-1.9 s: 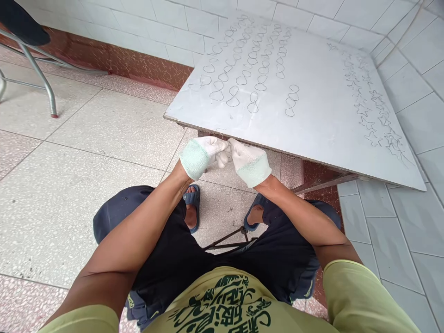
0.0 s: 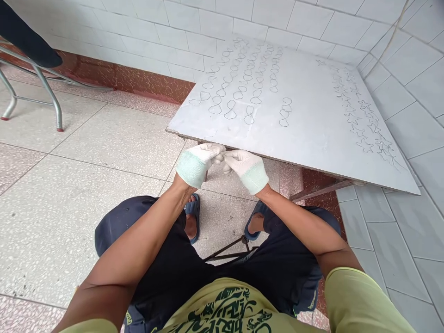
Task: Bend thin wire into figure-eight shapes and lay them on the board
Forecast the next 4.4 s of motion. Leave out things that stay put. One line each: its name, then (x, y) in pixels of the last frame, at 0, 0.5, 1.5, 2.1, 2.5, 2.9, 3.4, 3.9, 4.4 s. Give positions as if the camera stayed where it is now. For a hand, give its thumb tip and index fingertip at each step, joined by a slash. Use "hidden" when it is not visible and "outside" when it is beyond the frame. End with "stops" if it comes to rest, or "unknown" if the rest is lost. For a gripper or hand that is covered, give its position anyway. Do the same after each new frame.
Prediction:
thin metal wire piece: (224, 149) (226, 151) (222, 157) (219, 150) (217, 148) (213, 148) (223, 151) stops
left hand: (228, 149)/(222, 152) (229, 150)/(224, 152) (228, 160)/(216, 162) unknown
right hand: (221, 156)/(219, 165) (223, 156)/(225, 166) (225, 165)/(231, 177) (225, 166)/(236, 180) (228, 167)/(230, 176) (225, 167)/(233, 178) (231, 170)/(237, 171) (230, 166)/(239, 172) unknown

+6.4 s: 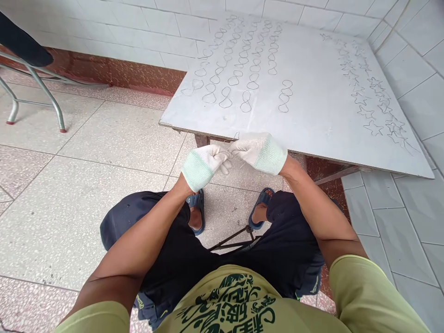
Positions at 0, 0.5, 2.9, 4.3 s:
thin metal wire piece: (230, 145) (235, 144) (210, 172) (213, 179)
left hand: (231, 154)/(226, 161) (230, 156)/(224, 163) (214, 185)/(212, 189) (217, 188)/(211, 192)
right hand: (233, 151)/(232, 161) (243, 125)/(248, 131) (206, 173)/(216, 176) (212, 179)/(214, 181)

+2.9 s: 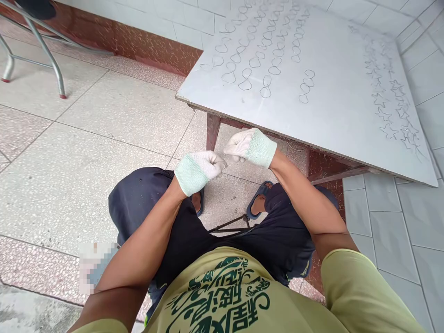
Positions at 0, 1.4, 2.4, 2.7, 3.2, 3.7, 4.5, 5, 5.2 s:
thin metal wire piece: (222, 154) (224, 161) (227, 132) (227, 131) (229, 132) (228, 120) (233, 123) (234, 126) (233, 127)
left hand: (224, 167)/(221, 171) (227, 170)/(220, 174) (225, 144)/(221, 148) (226, 142)/(222, 148) (229, 141)/(226, 144) (228, 130)/(225, 137) (236, 134)/(231, 141) stops
right hand: (218, 153)/(228, 157) (223, 161)/(224, 164) (228, 135)/(233, 142) (228, 134)/(234, 143) (234, 133)/(227, 141) (235, 125)/(233, 133) (236, 126)/(243, 145) (236, 132)/(238, 142) (234, 134)/(240, 143)

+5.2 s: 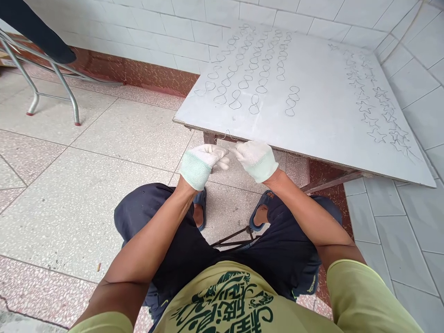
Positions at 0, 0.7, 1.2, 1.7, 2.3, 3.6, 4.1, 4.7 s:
thin metal wire piece: (226, 142) (225, 141) (219, 140) (215, 140) (214, 139) (219, 144) stops
left hand: (231, 150)/(224, 156) (230, 146)/(229, 157) (223, 144)/(224, 153) (224, 142)/(218, 159) (220, 141)/(216, 155) (219, 153)/(218, 156) (221, 153)/(218, 159) (214, 150)/(212, 155)
right hand: (228, 149)/(235, 156) (227, 148)/(232, 154) (227, 146)/(221, 150) (226, 147)/(216, 148) (227, 149)/(221, 154) (236, 152)/(229, 155) (236, 157)/(233, 160) (229, 158)/(235, 162)

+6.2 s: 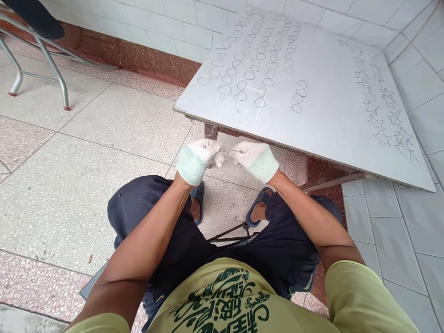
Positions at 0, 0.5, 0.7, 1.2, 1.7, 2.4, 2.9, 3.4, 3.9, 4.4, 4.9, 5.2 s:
thin metal wire piece: (222, 146) (226, 156) (224, 149) (223, 144) (224, 146) (225, 148) (224, 144) (228, 146) (226, 148) (229, 147) stops
left hand: (227, 142)/(220, 153) (232, 153)/(221, 164) (228, 144)/(220, 154) (227, 142)/(217, 152) (227, 142)/(220, 151) (227, 139)/(221, 153) (224, 139)/(219, 154) (229, 141)/(222, 157) (228, 142)/(221, 156) (230, 149)/(224, 155) (235, 155)/(229, 158) (234, 154)/(227, 161)
right hand: (230, 153)/(230, 162) (233, 157)/(232, 166) (231, 153)/(233, 161) (234, 152)/(234, 158) (232, 149)/(234, 156) (231, 148)/(232, 156) (226, 146)/(229, 155) (227, 142)/(230, 149) (229, 150)/(229, 156) (230, 149)/(231, 160) (233, 153)/(233, 156) (233, 152)/(232, 159)

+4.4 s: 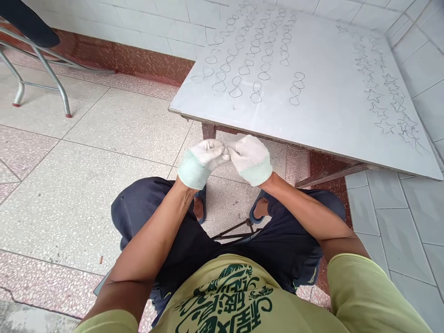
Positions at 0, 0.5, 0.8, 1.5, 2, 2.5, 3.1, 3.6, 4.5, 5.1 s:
thin metal wire piece: (226, 145) (228, 146) (228, 148) (227, 144) (228, 153) (227, 159) (225, 156) (222, 154) (228, 149) (228, 151)
left hand: (226, 147)/(221, 153) (232, 153)/(227, 157) (231, 153)/(224, 160) (222, 155)/(222, 156) (226, 161)/(227, 160) (224, 165)/(224, 167) (221, 161)/(222, 164) (222, 164)/(222, 165) (223, 159)/(224, 155) (221, 151)/(219, 154)
right hand: (227, 147)/(229, 158) (231, 152)/(231, 154) (230, 150)/(230, 158) (235, 134)/(228, 138) (227, 148)/(232, 156) (230, 157)/(231, 163) (229, 161)/(225, 160) (227, 153)/(232, 161) (221, 150)/(232, 155) (224, 152)/(237, 154)

